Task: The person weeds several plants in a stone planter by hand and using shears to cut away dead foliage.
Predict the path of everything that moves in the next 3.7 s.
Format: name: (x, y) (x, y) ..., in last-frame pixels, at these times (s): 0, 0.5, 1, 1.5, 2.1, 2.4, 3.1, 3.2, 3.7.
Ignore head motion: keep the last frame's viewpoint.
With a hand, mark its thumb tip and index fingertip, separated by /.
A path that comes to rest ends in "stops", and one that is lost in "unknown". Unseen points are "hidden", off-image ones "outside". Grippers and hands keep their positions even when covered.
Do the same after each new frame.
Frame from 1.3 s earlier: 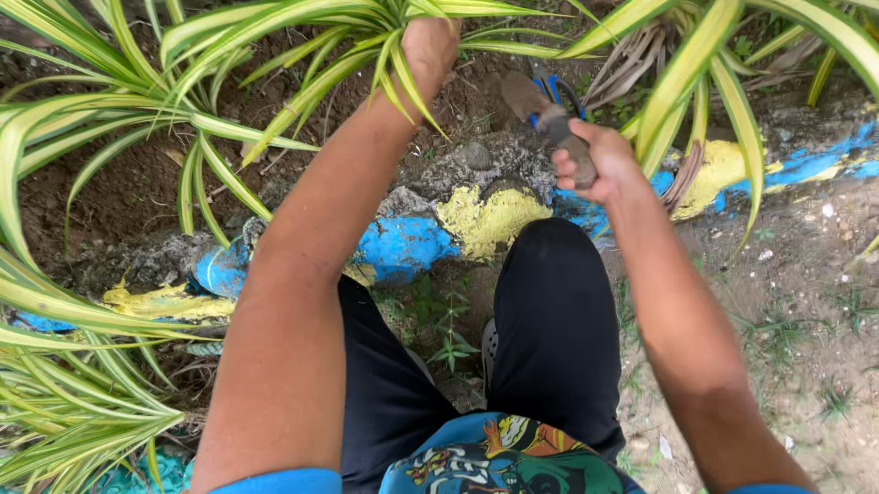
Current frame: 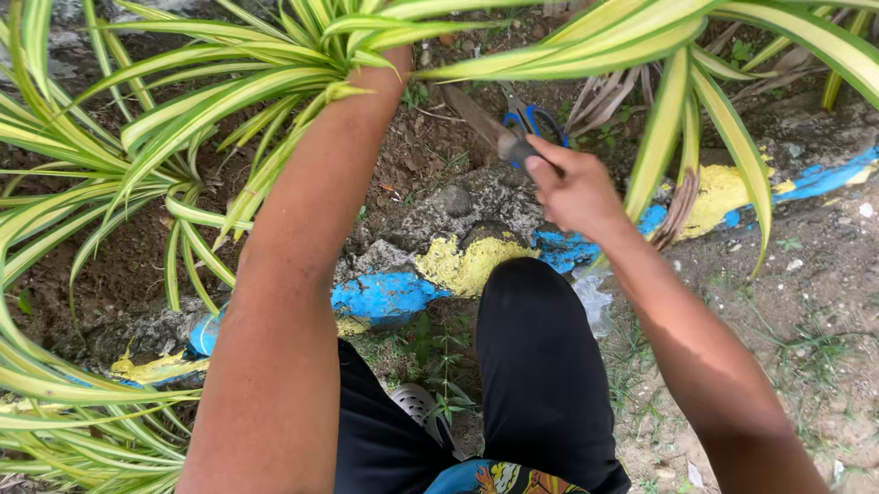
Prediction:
garden trowel with dark handle: (505, 140) (498, 134) (508, 106) (526, 135) (551, 164) (521, 165) (516, 78) (510, 73) (511, 90)
left hand: (404, 21)/(397, 15) (420, 34)/(415, 20) (421, 35)/(416, 25) (426, 36)/(421, 29) (429, 35)/(426, 33) (429, 30)/(424, 28) (425, 27)/(425, 20) (423, 25)/(422, 24) (426, 36)/(416, 18)
right hand: (547, 164)/(544, 144) (526, 159)/(523, 139) (548, 145)/(542, 123) (559, 167)/(555, 143) (580, 172)/(570, 162) (558, 195)/(551, 171) (537, 86)/(533, 80) (518, 92)/(518, 75) (525, 100)/(529, 73)

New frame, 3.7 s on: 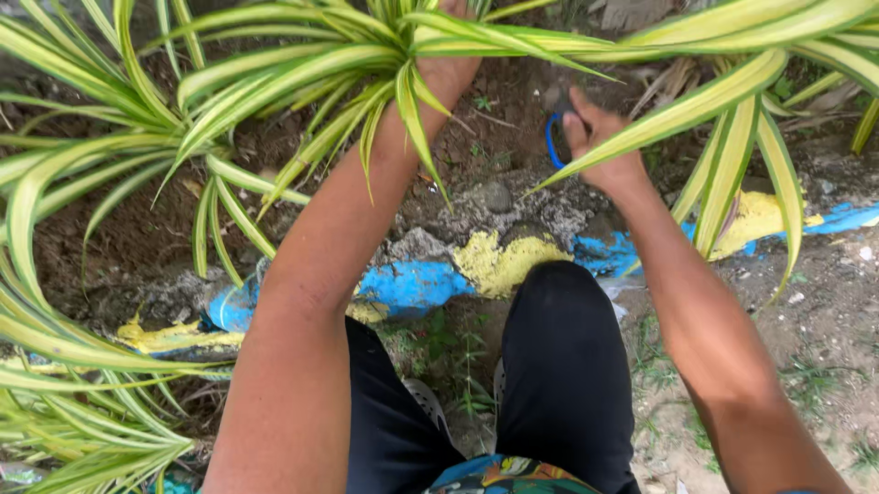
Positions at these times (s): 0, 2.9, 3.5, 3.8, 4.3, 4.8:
garden trowel with dark handle: (556, 99) (522, 205) (522, 205) (522, 205) (542, 175) (569, 175)
left hand: (472, 35)/(464, 16) (333, 218)/(352, 203) (49, 406)/(60, 381) (188, 369)/(206, 337) (396, 193)/(403, 167) (417, 166)/(420, 158)

